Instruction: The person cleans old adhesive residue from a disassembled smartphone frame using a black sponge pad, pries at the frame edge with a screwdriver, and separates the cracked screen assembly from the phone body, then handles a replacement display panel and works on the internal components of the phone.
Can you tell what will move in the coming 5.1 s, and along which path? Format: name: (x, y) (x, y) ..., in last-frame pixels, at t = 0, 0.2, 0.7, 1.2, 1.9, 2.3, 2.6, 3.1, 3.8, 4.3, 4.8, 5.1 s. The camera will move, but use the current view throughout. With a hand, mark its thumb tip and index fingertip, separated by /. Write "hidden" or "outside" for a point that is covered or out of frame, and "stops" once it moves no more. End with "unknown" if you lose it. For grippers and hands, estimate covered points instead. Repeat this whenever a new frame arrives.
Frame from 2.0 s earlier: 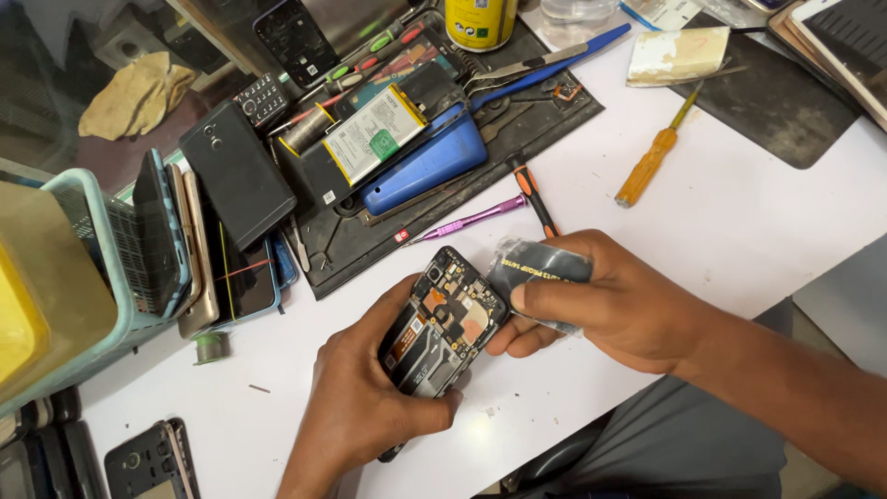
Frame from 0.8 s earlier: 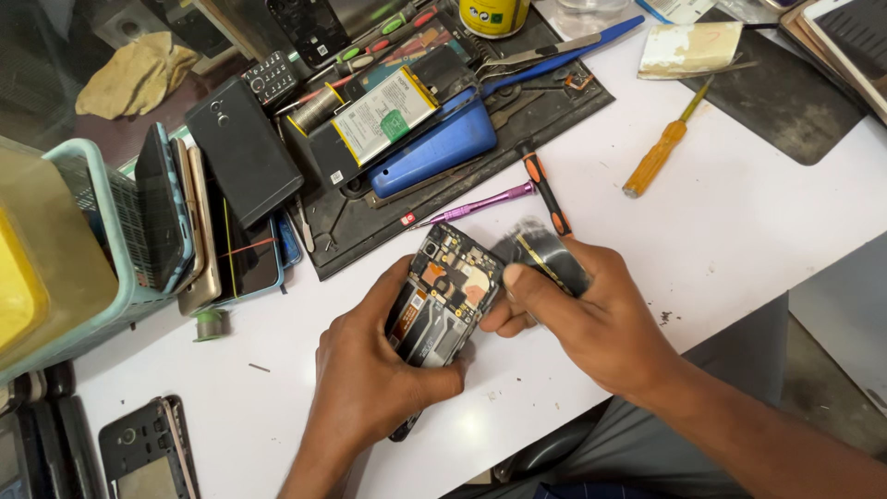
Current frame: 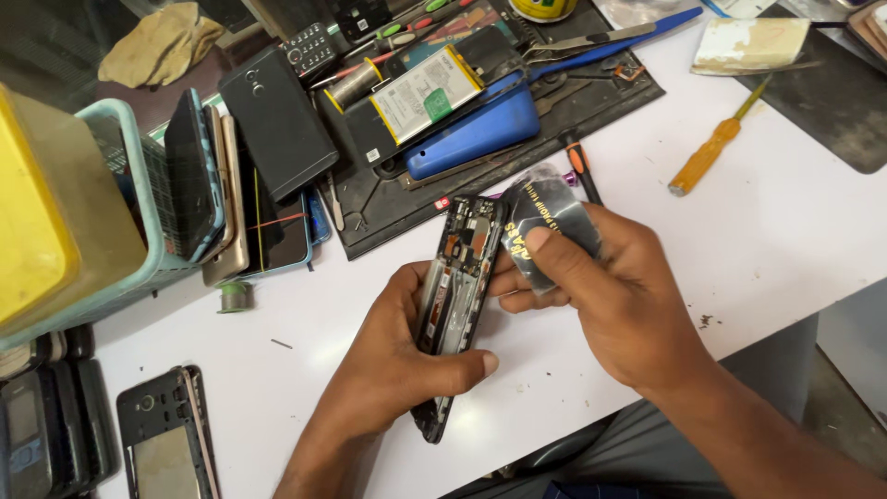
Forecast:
black phone frame with exposed circuit board: (456, 305) (459, 292) (473, 269) (475, 270) (478, 274) (474, 274) (466, 269) (466, 270) (448, 294) (418, 322) (407, 314) (406, 313)
black plastic card with gold lettering: (549, 225) (551, 217) (573, 193) (574, 190) (580, 217) (572, 226) (555, 267) (551, 281) (525, 346) (516, 310) (486, 350) (478, 348)
left hand: (488, 361)/(458, 283) (497, 348)/(464, 258) (504, 347)/(475, 263) (511, 346)/(475, 259) (515, 349)/(476, 262) (509, 347)/(473, 263) (507, 336)/(475, 269) (506, 338)/(478, 271) (454, 318)/(409, 217) (408, 296)/(348, 219) (404, 298)/(342, 225) (405, 298)/(341, 224)
right hand: (539, 238)/(513, 242) (531, 239)/(509, 233) (542, 208)/(522, 222) (548, 209)/(520, 218) (547, 239)/(521, 242) (534, 247)/(513, 253) (525, 289)/(503, 271) (516, 304)/(505, 316) (496, 361)/(484, 318) (488, 318)/(470, 298) (472, 363)/(462, 331) (465, 364)/(459, 338)

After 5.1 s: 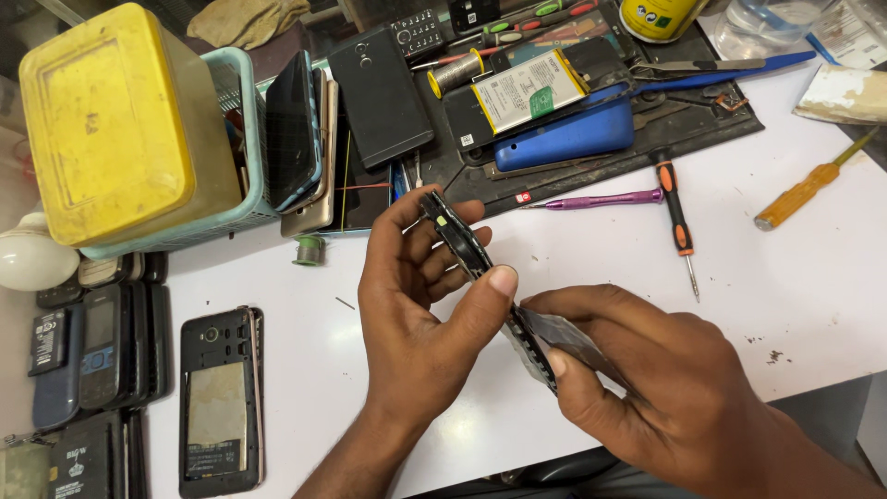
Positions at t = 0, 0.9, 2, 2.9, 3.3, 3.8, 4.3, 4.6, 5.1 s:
black phone frame with exposed circuit board: (493, 294) (491, 294) (490, 301) (467, 265) (463, 263) (466, 259) (471, 259) (459, 250) (469, 249)
display panel with green backing: hidden hidden (503, 273) (476, 223) (468, 222) (472, 219) (473, 223) (469, 227) (485, 219)
black plastic card with gold lettering: (571, 344) (558, 358) (585, 391) (591, 344) (583, 351) (585, 354) (586, 377) (649, 331) (562, 248)
left hand: (501, 276)/(438, 192) (511, 285)/(438, 201) (515, 274)/(432, 212) (513, 253)/(469, 218) (501, 250)/(458, 212) (506, 249)/(467, 215) (511, 252)/(469, 210) (502, 253)/(449, 202) (535, 293)/(471, 181)
right hand: (555, 358)/(549, 330) (547, 367)/(546, 343) (572, 402)/(581, 389) (571, 359)/(566, 338) (561, 355)/(556, 329) (565, 356)/(566, 337) (565, 364)/(575, 356) (620, 334)/(615, 327) (572, 325)/(568, 221)

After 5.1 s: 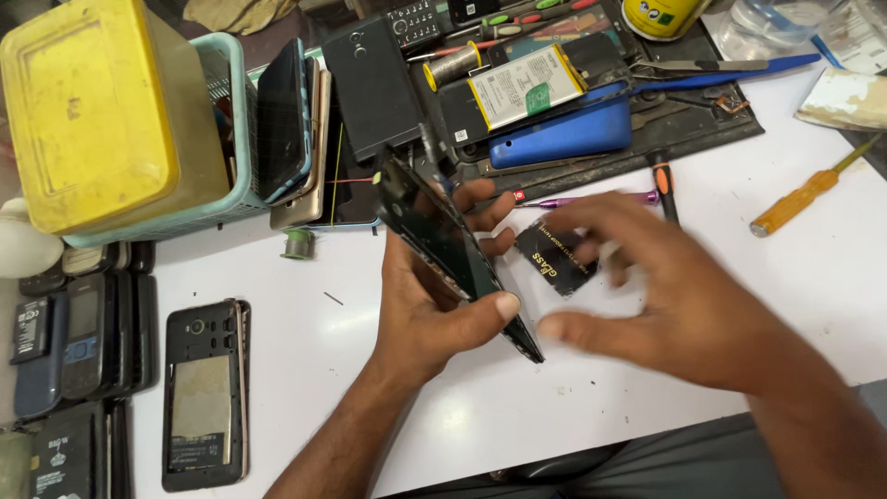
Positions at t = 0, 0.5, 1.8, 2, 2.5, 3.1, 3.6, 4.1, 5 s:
black phone frame with exposed circuit board: (446, 252) (455, 250) (489, 254) (488, 252) (478, 252) (466, 254) (527, 223) (492, 234) (451, 239)
display panel with green backing: (463, 222) (479, 229) (633, 201) (640, 203) (656, 207) (668, 208) (623, 182) (644, 188) (726, 240)
left hand: (511, 300)/(451, 181) (517, 317)/(487, 197) (534, 325)/(503, 200) (534, 325)/(501, 201) (534, 331)/(494, 203) (520, 322)/(489, 191) (467, 236)/(508, 187) (537, 287)/(494, 185) (504, 292)/(453, 161)
right hand: (550, 333)/(550, 225) (522, 357)/(502, 243) (580, 324)/(572, 213) (580, 323)/(579, 207) (602, 317)/(593, 210) (599, 323)/(593, 210) (635, 247)/(577, 208) (609, 280)/(590, 206) (683, 308)/(658, 208)

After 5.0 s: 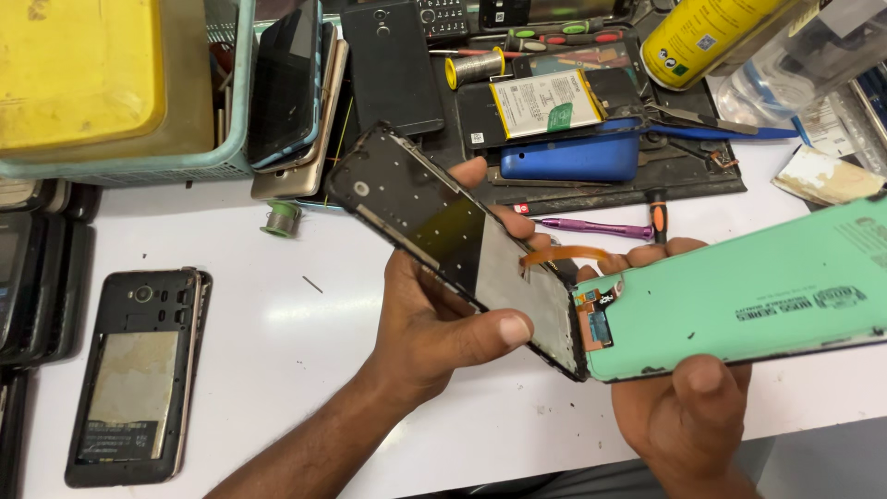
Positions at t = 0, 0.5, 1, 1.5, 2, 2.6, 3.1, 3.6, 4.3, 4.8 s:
black phone frame with exposed circuit board: (464, 249) (457, 267) (461, 273) (465, 276) (473, 278) (479, 305) (462, 315) (451, 299) (436, 239) (427, 230)
display panel with green backing: (755, 298) (776, 343) (779, 339) (776, 336) (790, 339) (790, 346) (775, 336) (774, 335) (680, 204) (604, 199)
left hand: (525, 320)/(475, 164) (532, 350)/(485, 169) (518, 344)/(495, 189) (522, 348)/(499, 203) (545, 367)/(497, 180) (595, 431)/(522, 203) (606, 428)/(541, 238) (571, 401)/(504, 235) (493, 258)/(484, 232) (480, 259)/(479, 232)
right hand: (713, 365)/(675, 252) (740, 415)/(706, 281) (765, 401)/(709, 275) (784, 397)/(710, 280) (784, 409)/(714, 275) (766, 434)/(725, 258) (804, 404)/(720, 267) (772, 398)/(704, 260) (643, 251)/(597, 241) (570, 241)/(546, 262)

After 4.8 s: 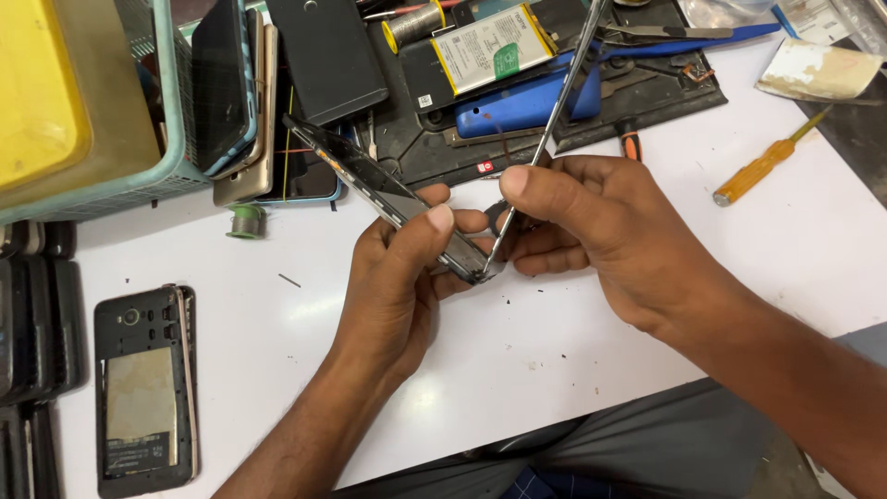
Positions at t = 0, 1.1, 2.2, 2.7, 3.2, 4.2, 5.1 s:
black phone frame with exposed circuit board: (388, 197) (367, 190) (372, 171) (346, 162) (305, 153) (527, 176) (548, 247)
display panel with green backing: (552, 132) (672, 90) (741, 121) (578, 237) (477, 290) (429, 220) (429, 220)
left hand: (439, 215)/(446, 190) (440, 234)/(431, 172) (428, 261)/(422, 135) (369, 271)/(413, 133) (288, 281)/(388, 119) (548, 288)/(456, 166) (521, 248)/(521, 236)
right hand: (521, 180)/(511, 207) (633, 137)/(597, 132) (874, 118)/(643, 118) (644, 210)/(551, 237) (496, 280)/(499, 300) (560, 210)/(523, 207) (566, 243)/(547, 229)

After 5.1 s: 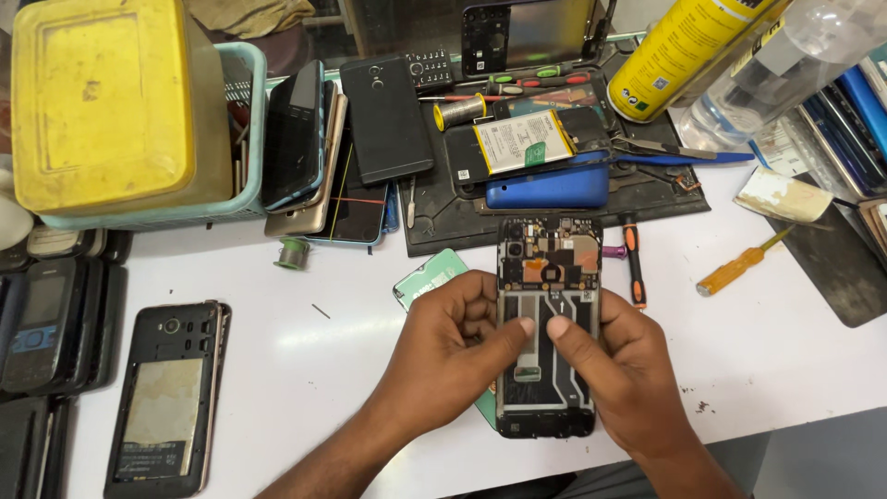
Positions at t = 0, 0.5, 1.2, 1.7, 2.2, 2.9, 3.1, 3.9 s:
black phone frame with exposed circuit board: (547, 327) (556, 345) (553, 300) (528, 281) (552, 262) (536, 254) (541, 260) (535, 305)
left hand: (526, 326)/(526, 315) (530, 340)/(531, 331) (531, 347)/(527, 335) (519, 325)/(513, 316) (541, 359)/(539, 312) (530, 347)/(527, 308) (528, 339)/(526, 309) (510, 312)/(517, 316)
right hand: (562, 325)/(546, 309) (595, 265)/(577, 257) (564, 334)/(551, 308) (579, 351)/(555, 341) (575, 357)/(563, 334) (601, 341)/(563, 339) (605, 341)/(568, 347) (584, 314)/(574, 319)

